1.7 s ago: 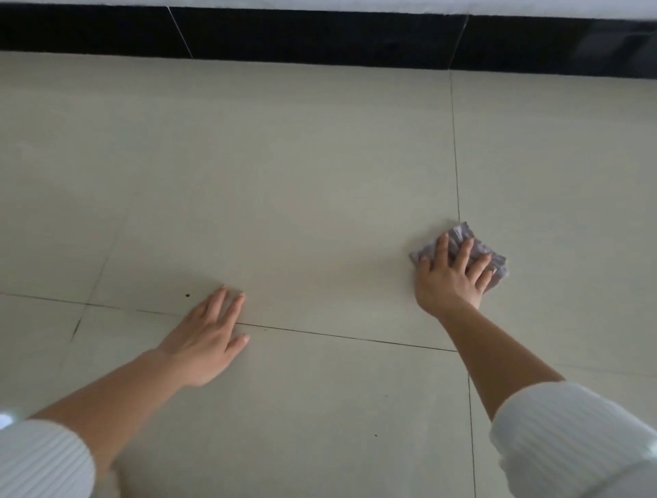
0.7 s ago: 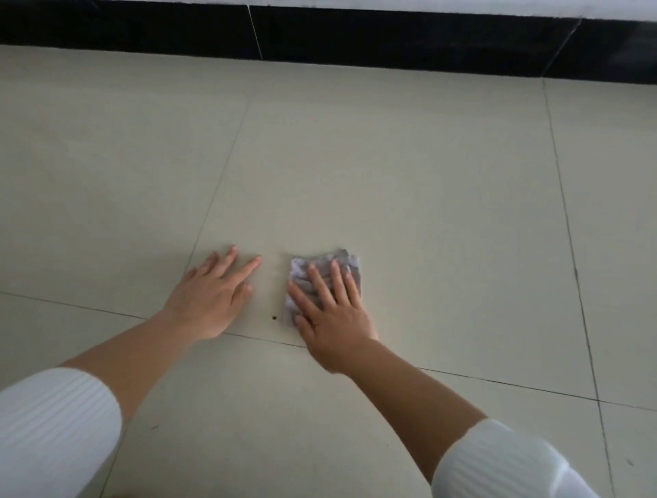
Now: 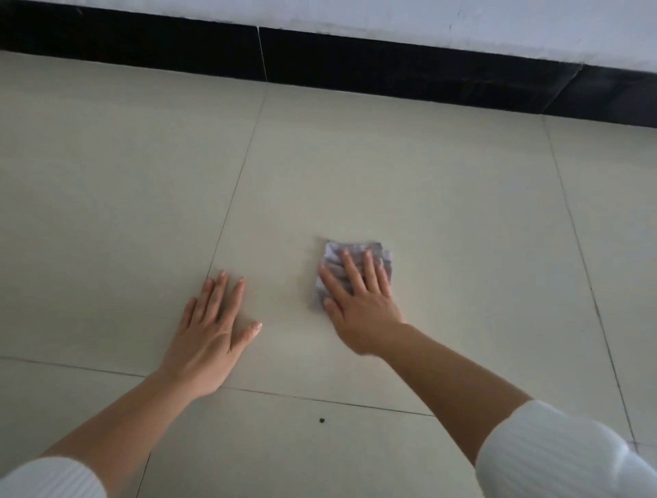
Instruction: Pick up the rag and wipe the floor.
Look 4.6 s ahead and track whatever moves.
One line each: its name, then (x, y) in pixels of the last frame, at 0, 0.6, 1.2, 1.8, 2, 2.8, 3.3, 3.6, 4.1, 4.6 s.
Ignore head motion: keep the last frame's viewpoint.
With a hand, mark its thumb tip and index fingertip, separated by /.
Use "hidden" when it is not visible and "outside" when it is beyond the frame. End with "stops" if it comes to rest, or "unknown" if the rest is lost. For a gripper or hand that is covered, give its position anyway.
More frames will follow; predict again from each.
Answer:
folded gray rag: (355, 275) (466, 211) (330, 157) (282, 162) (350, 173) (387, 255) (334, 287) (477, 340) (341, 392) (443, 393)
left hand: (256, 323)/(230, 274) (254, 230)/(239, 206) (254, 229)/(239, 205) (256, 228)/(240, 204) (257, 230)/(241, 205) (254, 232)/(240, 204) (262, 264)/(240, 228) (274, 306)/(250, 263) (250, 373)/(239, 319) (204, 388)/(212, 334)
right hand: (325, 293)/(321, 259) (434, 208)/(453, 195) (310, 168)/(313, 147) (258, 175)/(258, 152) (324, 185)/(335, 160) (360, 270)/(372, 237) (301, 305)/(308, 268) (442, 346)/(464, 311) (305, 423)/(309, 373) (403, 386)/(432, 353)

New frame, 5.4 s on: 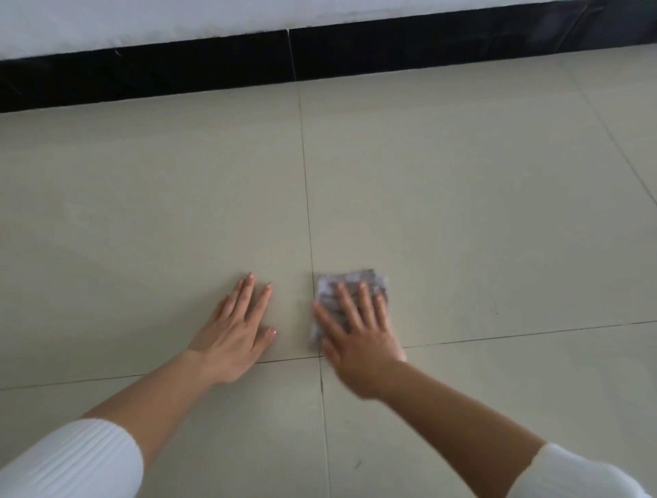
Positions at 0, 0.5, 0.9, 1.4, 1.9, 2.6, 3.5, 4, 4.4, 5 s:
folded gray rag: (349, 308) (369, 241) (294, 306) (344, 206) (319, 177) (276, 138) (305, 230) (278, 311) (399, 319) (353, 275)
left hand: (279, 329)/(263, 279) (239, 322)/(225, 277) (225, 308)/(221, 275) (219, 264)/(185, 233) (212, 253)/(192, 234) (198, 252)/(178, 225) (211, 260)/(191, 225) (212, 279)/(192, 245) (203, 331)/(193, 287) (149, 336)/(139, 290)
right hand: (322, 331)/(318, 303) (341, 257)/(349, 223) (275, 334)/(264, 306) (312, 222)/(319, 195) (293, 194)/(302, 167) (258, 146)/(262, 130) (284, 238)/(293, 213) (261, 334)/(254, 308) (367, 318)/(387, 292) (321, 279)/(337, 251)

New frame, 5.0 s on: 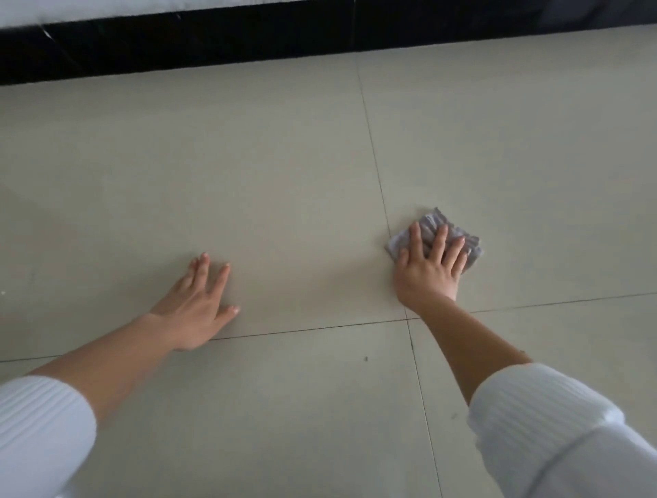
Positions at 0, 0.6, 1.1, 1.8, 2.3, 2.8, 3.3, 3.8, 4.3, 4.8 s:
folded gray rag: (435, 242) (324, 234) (227, 254) (180, 220) (195, 135) (187, 132) (187, 170) (115, 237) (203, 221) (132, 333)
left hand: (239, 301)/(223, 257) (203, 278)/(179, 240) (154, 264)/(141, 231) (123, 254)/(108, 224) (120, 253)/(101, 223) (119, 252)/(101, 222) (140, 258)/(114, 223) (62, 246)/(63, 231) (42, 283)/(46, 257) (60, 294)/(62, 267)
right hand: (403, 247)/(415, 220) (298, 250)/(306, 220) (215, 279)/(207, 258) (172, 242)/(162, 225) (171, 149)/(180, 130) (166, 146)/(172, 127) (176, 182)/(177, 167) (97, 263)/(83, 235) (186, 230)/(192, 207) (115, 359)/(116, 332)

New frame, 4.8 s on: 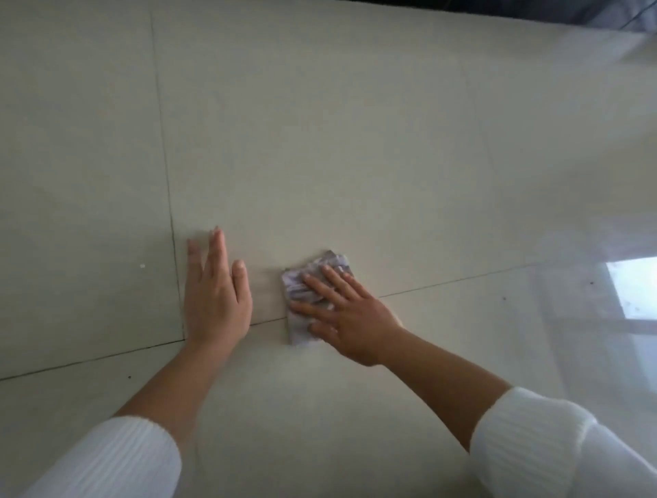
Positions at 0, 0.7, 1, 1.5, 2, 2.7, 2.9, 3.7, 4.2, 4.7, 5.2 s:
folded gray rag: (318, 296) (259, 330) (411, 282) (359, 342) (514, 270) (534, 297) (549, 302) (474, 364) hidden hidden hidden
left hand: (237, 262)/(215, 233) (226, 255)/(214, 233) (270, 282)/(241, 254) (310, 297)/(264, 269) (310, 302)/(271, 275) (388, 324)/(360, 289) (388, 323)/(360, 290) (400, 314)/(371, 301) outside unknown
right hand: (313, 321)/(293, 297) (250, 365)/(225, 339) (392, 297)/(390, 264) (358, 370)/(332, 343) (491, 277)/(500, 253) (517, 305)/(524, 276) (528, 301)/(537, 279) (473, 348)/(472, 363) unknown

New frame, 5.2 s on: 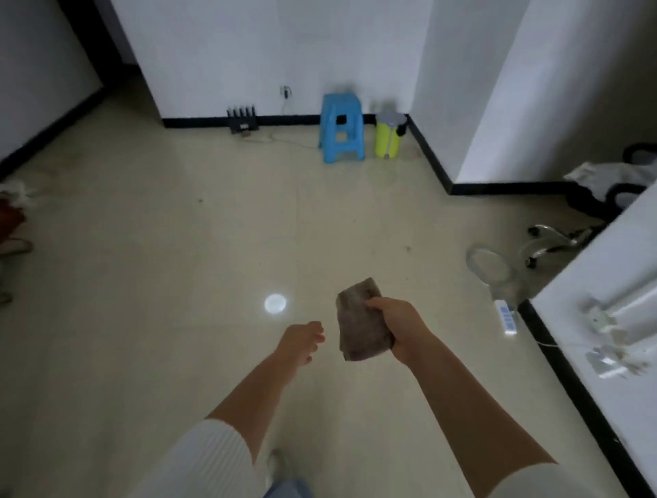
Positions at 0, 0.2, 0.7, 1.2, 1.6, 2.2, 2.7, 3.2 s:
folded gray rag: (363, 320) (287, 246) (238, 112) (270, 51) (296, 28) (336, 41) (341, 65) (343, 94)
left hand: (321, 325)/(326, 331) (250, 250)/(260, 260) (216, 108)/(232, 119) (262, 48)/(262, 51) (289, 27)/(290, 27) (329, 38)/(331, 38) (336, 62)/(337, 62) (339, 93)/(338, 96)
right hand: (364, 307)/(360, 308) (284, 226)/(285, 234) (237, 94)/(237, 101) (281, 41)/(280, 44) (307, 23)/(305, 23) (344, 36)/(343, 37) (347, 66)/(347, 67) (349, 96)/(348, 92)

